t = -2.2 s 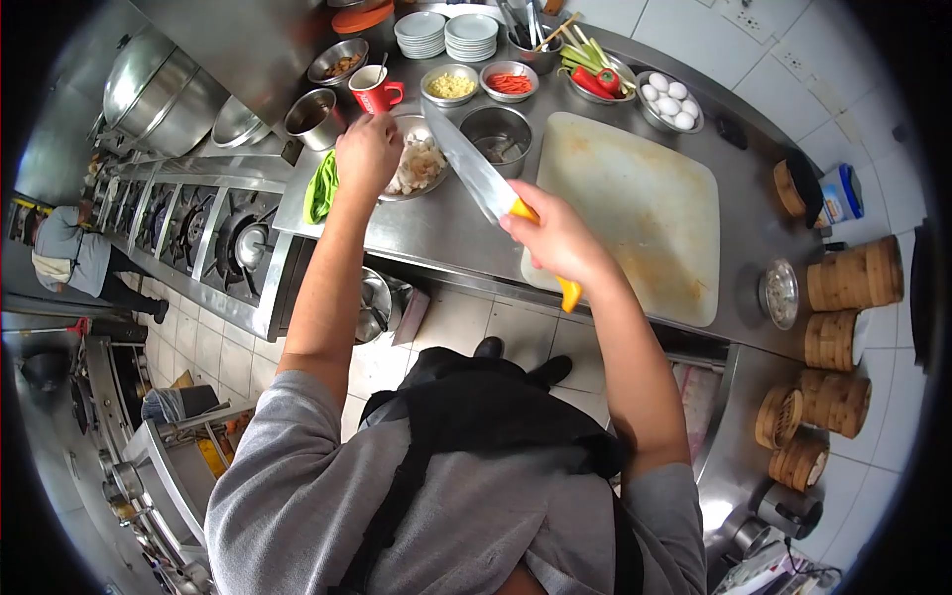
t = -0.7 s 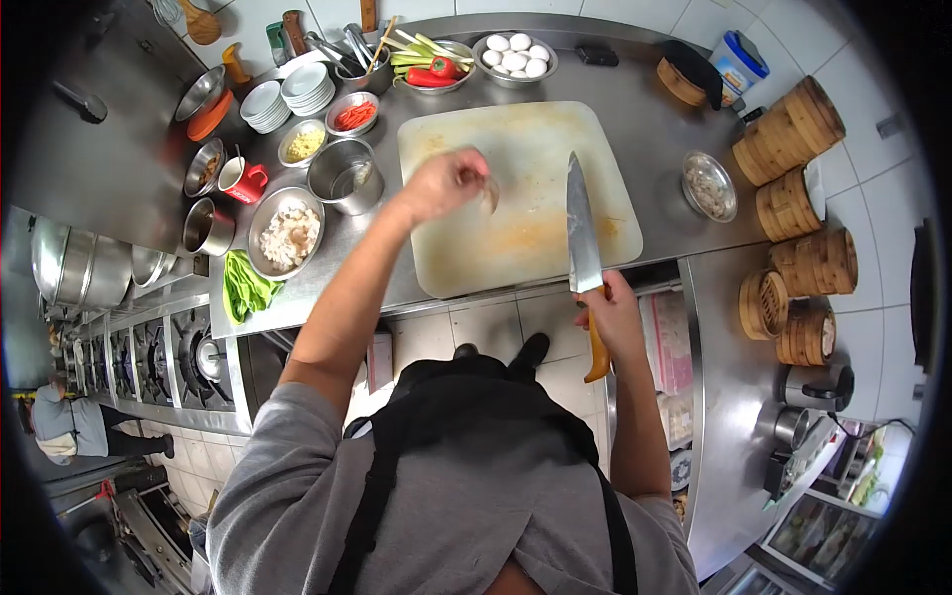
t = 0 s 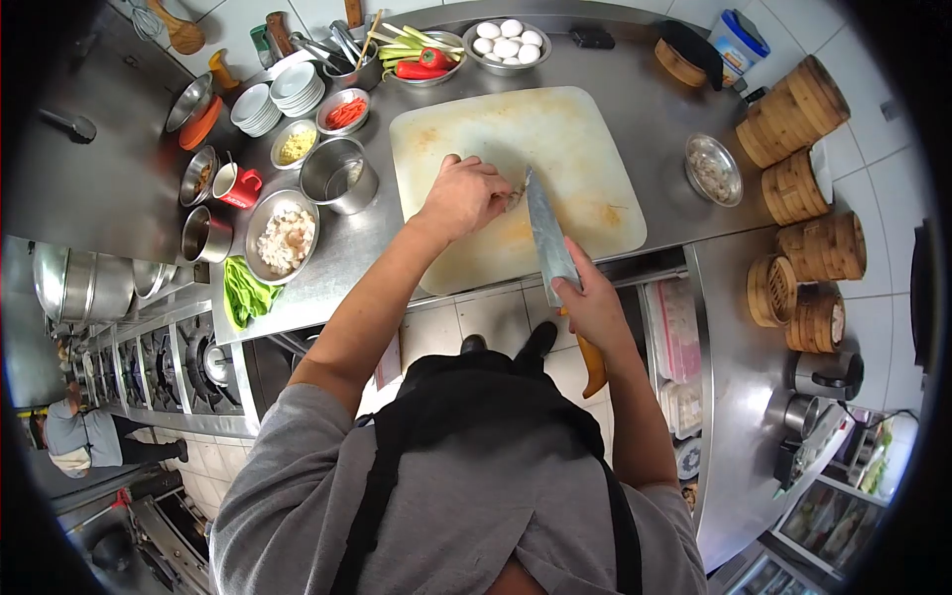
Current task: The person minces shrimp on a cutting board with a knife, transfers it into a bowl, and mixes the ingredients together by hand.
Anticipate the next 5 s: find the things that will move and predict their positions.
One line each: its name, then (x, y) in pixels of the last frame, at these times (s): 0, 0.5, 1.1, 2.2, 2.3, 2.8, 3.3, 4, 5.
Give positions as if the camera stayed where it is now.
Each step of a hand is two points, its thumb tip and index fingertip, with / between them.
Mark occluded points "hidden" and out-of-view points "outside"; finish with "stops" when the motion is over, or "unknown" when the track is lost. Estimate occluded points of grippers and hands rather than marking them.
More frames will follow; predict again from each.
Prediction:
chef's knife with yellow handle: (559, 275) (555, 273) (541, 291) (505, 285) (494, 279) (569, 313) (577, 266) (562, 253) (557, 243)
raw peeled shrimp: (512, 198) (513, 195) (509, 196) (492, 200) (488, 199) (485, 197) (498, 204) (506, 202) (507, 195)
left hand: (499, 206)/(504, 194) (501, 204)/(505, 197) (498, 203)/(499, 196) (483, 200)/(480, 198) (474, 196)/(471, 193) (481, 218)/(476, 193) (484, 214)/(487, 195) (492, 212)/(495, 202) (498, 210)/(502, 202)
right hand: (557, 283)/(568, 240) (553, 283)/(561, 243) (538, 303)/(548, 259) (502, 295)/(509, 254) (494, 295)/(500, 254) (567, 338)/(576, 289) (582, 284)/(589, 238) (576, 275)/(570, 228) (578, 282)/(558, 234)

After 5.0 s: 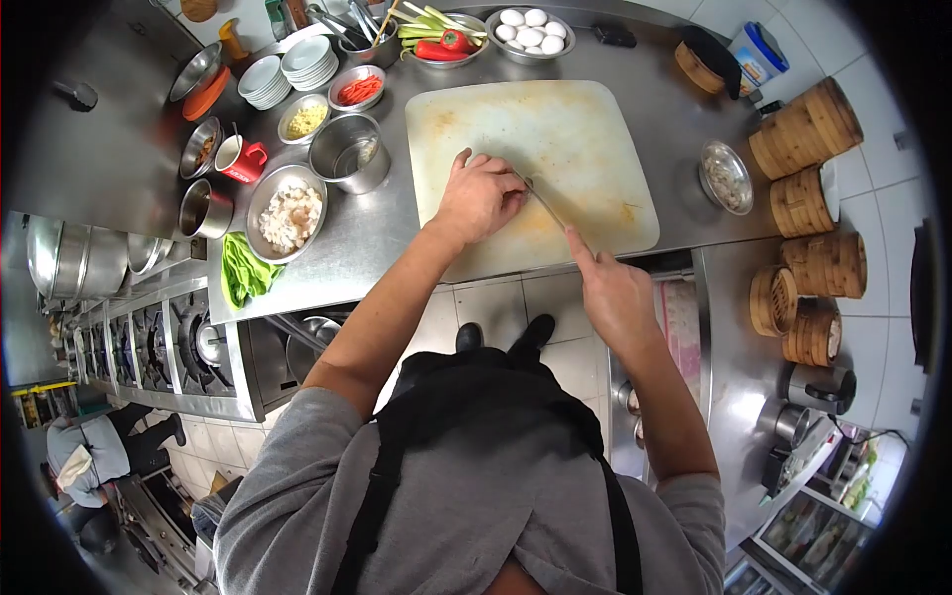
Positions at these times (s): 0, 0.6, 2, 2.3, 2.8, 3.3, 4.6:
chef's knife with yellow handle: (574, 238) (564, 239) (558, 251) (553, 258) (528, 216) (538, 242) (522, 230)
raw peeled shrimp: (525, 184) (520, 187) (511, 191) (511, 195) (508, 196) (506, 198) (501, 198)
left hand: (515, 200)/(520, 192) (511, 198)/(513, 193) (501, 203)/(505, 192) (498, 202)/(502, 191) (496, 204)/(498, 194) (494, 205)/(497, 193) (485, 207)/(487, 195)
right hand: (592, 278)/(576, 229) (585, 281)/(574, 225) (574, 285)/(564, 230) (569, 288)/(560, 235) (550, 267)/(541, 214) (555, 280)/(546, 228) (544, 273)/(533, 221)

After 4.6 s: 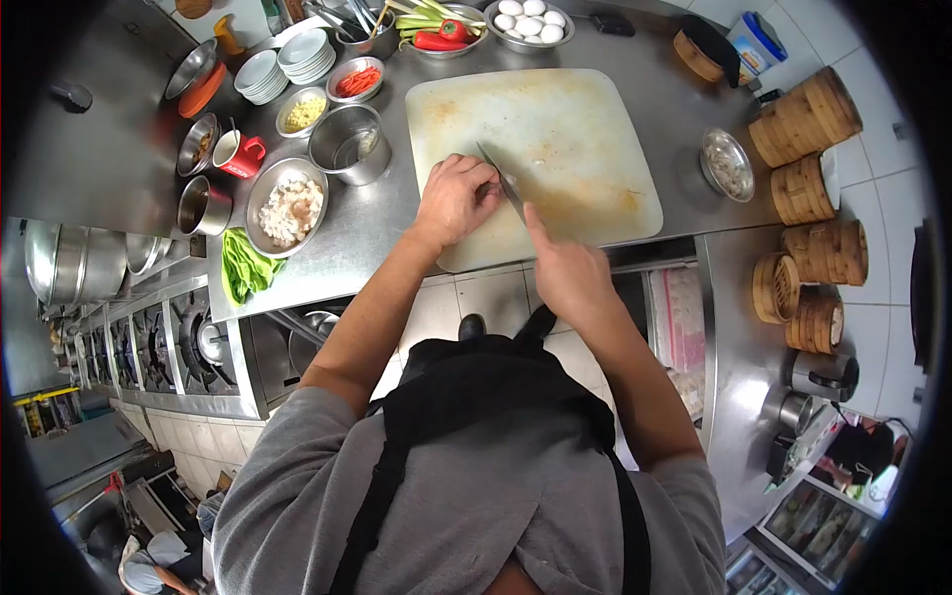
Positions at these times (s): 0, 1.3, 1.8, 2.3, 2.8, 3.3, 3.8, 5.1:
chef's knife with yellow handle: (527, 217) (532, 228) (541, 207) (522, 228) (520, 222) (528, 219) (512, 221) (574, 209)
left hand: (489, 195)/(490, 184) (484, 200)/(484, 186) (491, 203)/(492, 185) (482, 197)/(481, 186) (476, 198)/(475, 187) (476, 197)/(474, 186) (477, 197)/(474, 187) (474, 190)/(468, 165)
right hand: (550, 260)/(538, 209) (555, 265)/(542, 214) (553, 244)/(548, 190) (542, 266)/(530, 215) (542, 262)/(531, 208) (548, 262)/(539, 208) (536, 260)/(521, 207) (592, 257)/(577, 208)

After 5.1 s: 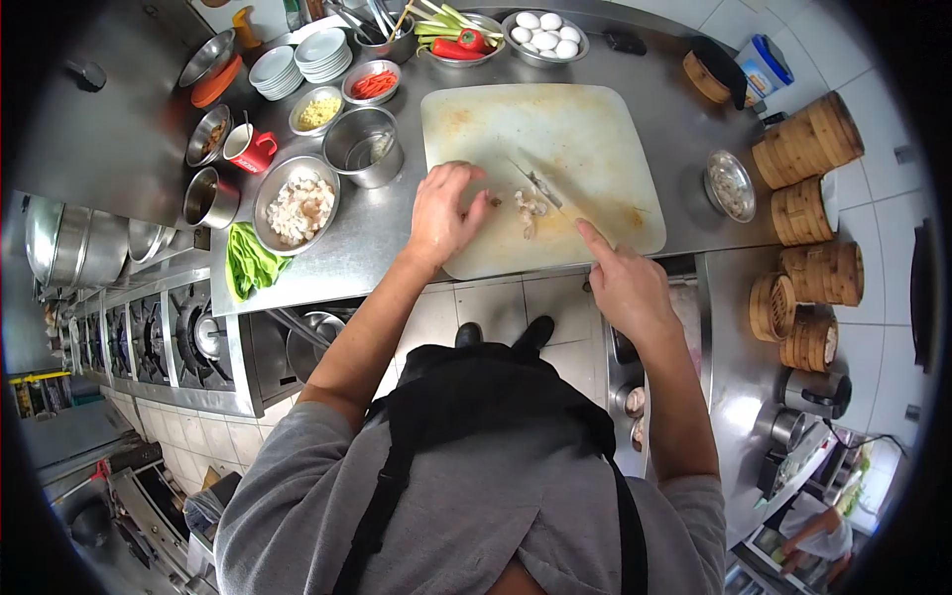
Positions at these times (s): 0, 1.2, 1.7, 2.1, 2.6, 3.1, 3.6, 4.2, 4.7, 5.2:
chef's knife with yellow handle: (583, 223) (594, 263) (561, 268) (438, 192) (345, 192) (521, 213) (583, 257) (588, 255) (600, 263) (601, 264)
raw peeled shrimp: (528, 207) (520, 207) (524, 197) (350, 136) (282, 200) hidden hidden hidden hidden hidden
left hand: (487, 200)/(482, 175) (514, 236)/(489, 186) (518, 211)/(509, 187) (358, 158)/(339, 131) (263, 186)/(254, 173) (362, 186)/(356, 164) (496, 209)/(494, 205) (301, 179)/(295, 171) (371, 149)/(366, 149) (366, 130)/(365, 128)
right hand: (598, 271)/(587, 222) (609, 291)/(611, 258) (567, 283)/(570, 253) (454, 205)/(444, 167) (362, 192)/(344, 172) (527, 230)/(517, 201) (591, 274)/(591, 245) (599, 270)/(598, 245) (612, 281)/(611, 254) (609, 284)/(611, 255)

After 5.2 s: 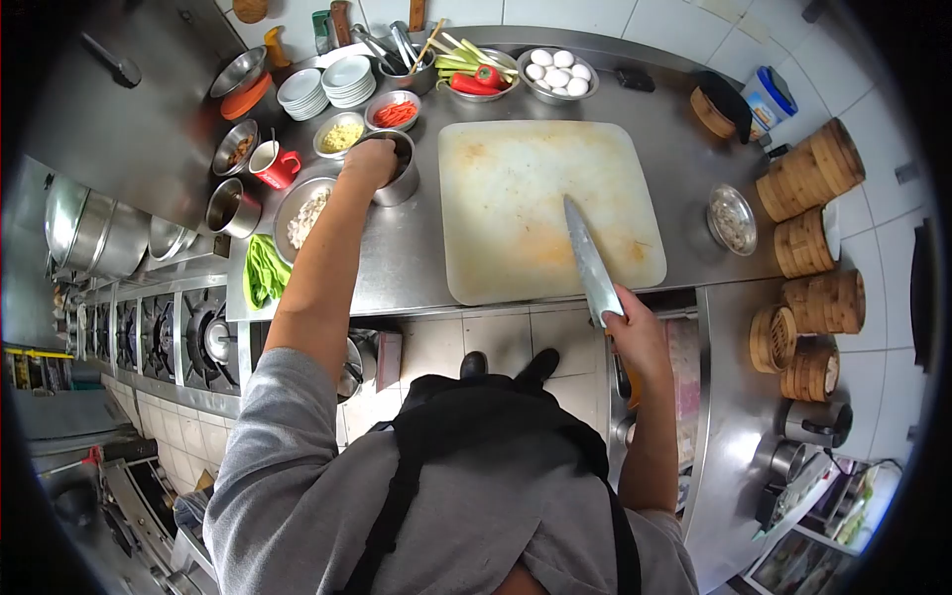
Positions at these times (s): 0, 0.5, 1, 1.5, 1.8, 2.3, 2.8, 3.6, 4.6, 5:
chef's knife with yellow handle: (601, 295) (600, 297) (602, 298) (613, 295) (613, 298) (612, 313) (612, 310) (595, 319) (572, 333) (567, 311)
left hand: (386, 157)/(385, 156) (379, 157)/(374, 156) (390, 155)/(379, 151) (557, 223)/(547, 209) (567, 235)/(553, 218) (567, 214)/(558, 201) (563, 241)/(563, 230) (567, 246)/(568, 241) (549, 239)/(548, 235) (543, 236)/(541, 234)
right hand: (607, 314)/(612, 286) (606, 318)/(610, 287) (607, 319)/(612, 288) (613, 312)/(627, 281) (614, 316)/(629, 284) (614, 323)/(630, 293) (611, 319)/(627, 284) (593, 326)/(608, 292) (573, 345)/(587, 308) (563, 320)/(577, 286)

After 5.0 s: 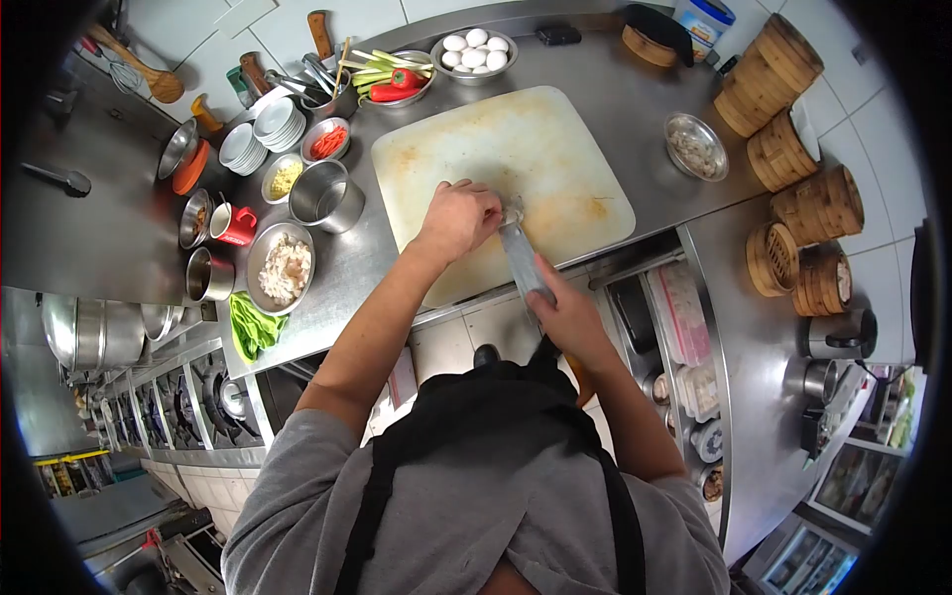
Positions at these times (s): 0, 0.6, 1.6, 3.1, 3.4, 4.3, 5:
chef's knife with yellow handle: (535, 289) (501, 312) (597, 308) (561, 295) (561, 294) (652, 312) (618, 289)
left hand: (492, 220)/(490, 218) (473, 204)/(469, 203) (490, 212)/(490, 207) (486, 214)/(485, 208) (491, 211)/(487, 208) (556, 188)/(584, 172) (509, 230)/(500, 212)
right hand: (532, 299)/(541, 260) (503, 327)/(500, 281) (596, 327)/(606, 283) (561, 307)/(565, 262) (561, 306)/(567, 261) (646, 326)/(666, 290) (617, 308)/(635, 264)

